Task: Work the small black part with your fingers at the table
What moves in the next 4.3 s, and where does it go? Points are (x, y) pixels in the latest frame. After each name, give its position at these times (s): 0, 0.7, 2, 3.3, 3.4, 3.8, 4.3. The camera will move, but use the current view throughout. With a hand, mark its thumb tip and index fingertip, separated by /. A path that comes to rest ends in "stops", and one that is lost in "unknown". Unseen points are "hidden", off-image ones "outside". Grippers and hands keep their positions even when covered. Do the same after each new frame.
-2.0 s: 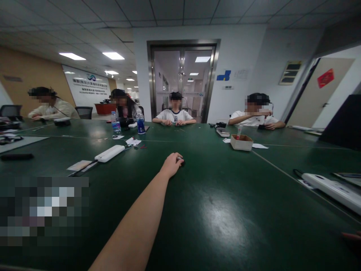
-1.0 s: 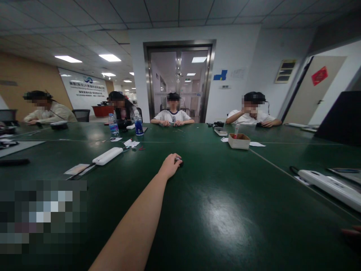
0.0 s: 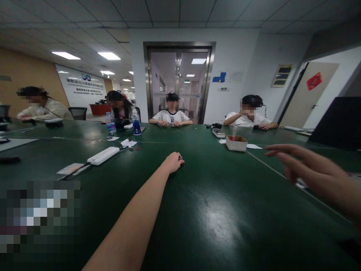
left hand: (184, 161)/(182, 161) (175, 154)/(175, 153) (177, 154)/(176, 159) (172, 152)/(174, 162) (172, 152)/(173, 162) (176, 153)/(175, 161) (177, 156)/(176, 155)
right hand: (262, 151)/(250, 152) (179, 155)/(178, 156) (182, 158)/(181, 154) (180, 160)/(180, 154) (180, 160)/(180, 154) (180, 157)/(181, 155) (181, 156)/(181, 155)

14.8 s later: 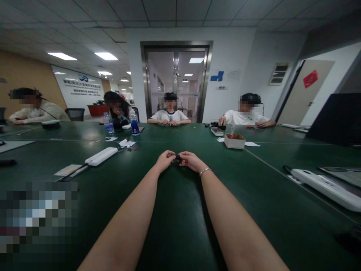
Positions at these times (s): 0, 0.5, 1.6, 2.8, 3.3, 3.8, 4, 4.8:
left hand: (175, 156)/(175, 155) (175, 154)/(174, 159) (175, 154)/(174, 154) (175, 153)/(174, 163) (174, 152)/(174, 164) (175, 155)/(175, 154) stops

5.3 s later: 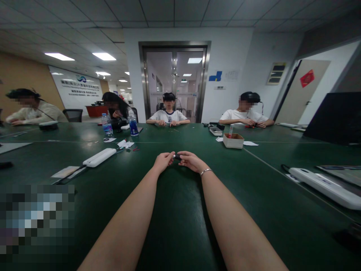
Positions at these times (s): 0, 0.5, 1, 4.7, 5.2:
small black plastic part: (177, 157) (177, 157) (175, 159) (221, 180) (182, 158)
right hand: (180, 157)/(179, 153) (180, 158)/(179, 153) (177, 162)/(176, 158) (217, 187)/(210, 179) (181, 163)/(180, 160)

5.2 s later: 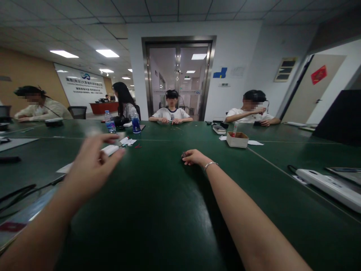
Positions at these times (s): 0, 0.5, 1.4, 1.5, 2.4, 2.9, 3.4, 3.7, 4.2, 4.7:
left hand: (137, 147)/(133, 137) (183, 153)/(185, 150) (178, 157)/(180, 155) (178, 157)/(180, 156) (178, 157)/(179, 156) (178, 156)/(178, 154) (177, 154)/(178, 155) (178, 154)/(178, 155) (177, 152)/(177, 157) (178, 153)/(178, 154)
right hand: (183, 161)/(182, 158) (180, 158)/(178, 157) (180, 161)/(180, 156) (181, 160)/(180, 155) (182, 155)/(182, 154) (183, 154)/(183, 153) (183, 156)/(182, 153) (183, 157)/(182, 153) (183, 156)/(182, 152) (183, 153)/(182, 153)

